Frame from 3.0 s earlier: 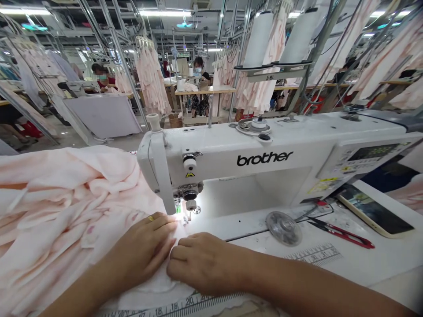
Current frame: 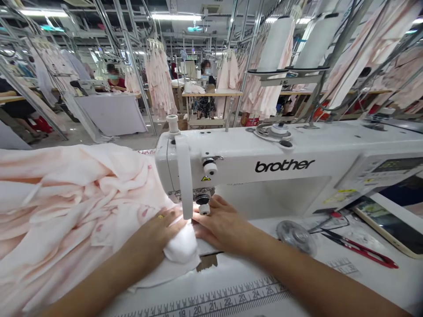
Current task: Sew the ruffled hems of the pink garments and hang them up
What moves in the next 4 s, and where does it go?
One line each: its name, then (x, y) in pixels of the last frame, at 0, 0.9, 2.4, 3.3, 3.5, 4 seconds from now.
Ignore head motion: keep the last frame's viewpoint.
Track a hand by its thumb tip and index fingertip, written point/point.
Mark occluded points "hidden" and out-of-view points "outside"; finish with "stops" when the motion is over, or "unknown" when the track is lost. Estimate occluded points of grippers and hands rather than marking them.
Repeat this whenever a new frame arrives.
pink floral garment with ruffled hem: (83, 211) (80, 212) (79, 210) (73, 211) (73, 210) (79, 211)
left hand: (165, 232)/(188, 223) (179, 242)/(189, 241) (183, 237)/(188, 237) (174, 226)/(191, 222) (175, 226)/(190, 223) (174, 227)/(188, 222)
right hand: (194, 232)/(192, 223) (199, 252)/(201, 246) (197, 250)/(197, 246) (193, 236)/(189, 223) (190, 240)/(184, 224) (190, 238)/(187, 228)

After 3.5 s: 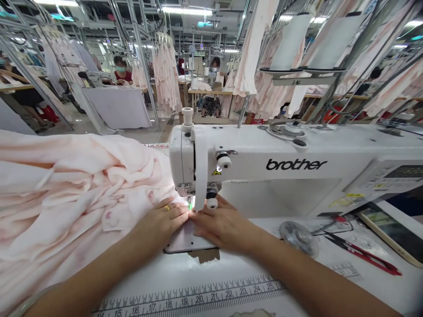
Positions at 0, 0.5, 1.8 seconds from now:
left hand: (181, 218)/(195, 216) (180, 219)/(193, 215) (177, 211)/(190, 209)
right hand: (195, 233)/(189, 217) (195, 231)/(192, 222) (195, 230)/(199, 218)

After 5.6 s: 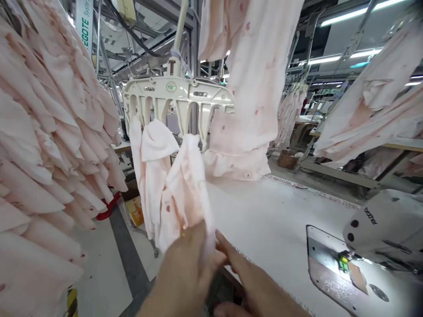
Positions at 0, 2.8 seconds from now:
pink floral garment with ruffled hem: (185, 198) (179, 216)
left hand: (216, 249)/(207, 229) (174, 282)/(174, 283)
right hand: (222, 294)/(215, 240) (195, 249)/(178, 256)

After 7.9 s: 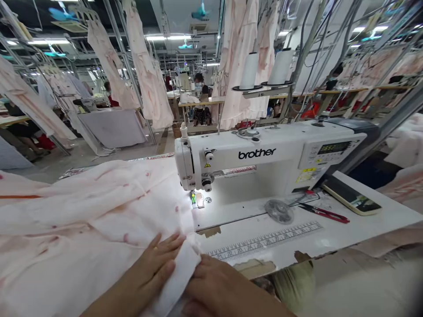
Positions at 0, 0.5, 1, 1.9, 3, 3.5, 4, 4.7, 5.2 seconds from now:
pink floral garment with ruffled hem: (96, 225) (106, 219) (116, 212) (110, 213) (110, 209) (120, 202) (123, 202) (130, 199) (133, 192)
left hand: (171, 259)/(184, 246) (176, 238)/(187, 238) (188, 239)/(193, 242) (175, 228)/(168, 236) (183, 243)/(181, 247) (179, 217)/(183, 217) (178, 209)/(178, 211) (184, 198)/(182, 205) unknown
right hand: (182, 308)/(174, 294) (193, 282)/(187, 269) (212, 293)/(196, 281) (174, 238)/(177, 236) (191, 239)/(179, 237) (194, 240)/(193, 238) (196, 232)/(198, 236) (199, 222)/(203, 227) (201, 215)/(201, 218)

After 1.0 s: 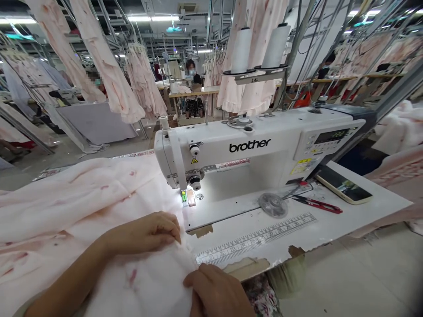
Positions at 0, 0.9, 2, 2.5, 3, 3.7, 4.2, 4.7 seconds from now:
pink floral garment with ruffled hem: (89, 220) (79, 223) (79, 219) (95, 208) (99, 208) (109, 203) (113, 194) (111, 199)
left hand: (175, 243)/(181, 247) (160, 234)/(153, 242) (169, 250)/(168, 253) (166, 219)/(171, 218) (166, 209)/(166, 211) (174, 196)/(171, 205) unknown
right hand: (203, 297)/(187, 286) (159, 245)/(163, 242) (178, 245)/(164, 244) (183, 244)/(182, 241) (186, 234)/(188, 238) (189, 223)/(194, 228) (192, 214)/(192, 217) (192, 217)/(189, 216)

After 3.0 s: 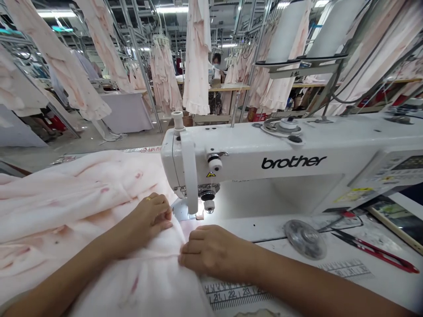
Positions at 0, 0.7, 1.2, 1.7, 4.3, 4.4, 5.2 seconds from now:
pink floral garment with ruffled hem: (93, 211) (105, 206) (112, 194) (107, 202) (118, 205) (117, 205) (103, 201)
left hand: (168, 219)/(168, 222) (179, 204)/(175, 213) unknown
right hand: (187, 257)/(189, 262) (192, 243)/(198, 250) (197, 229)/(197, 234) (197, 234)/(193, 232) (203, 230)/(202, 231) (203, 228)/(207, 230) (198, 230)/(197, 221)

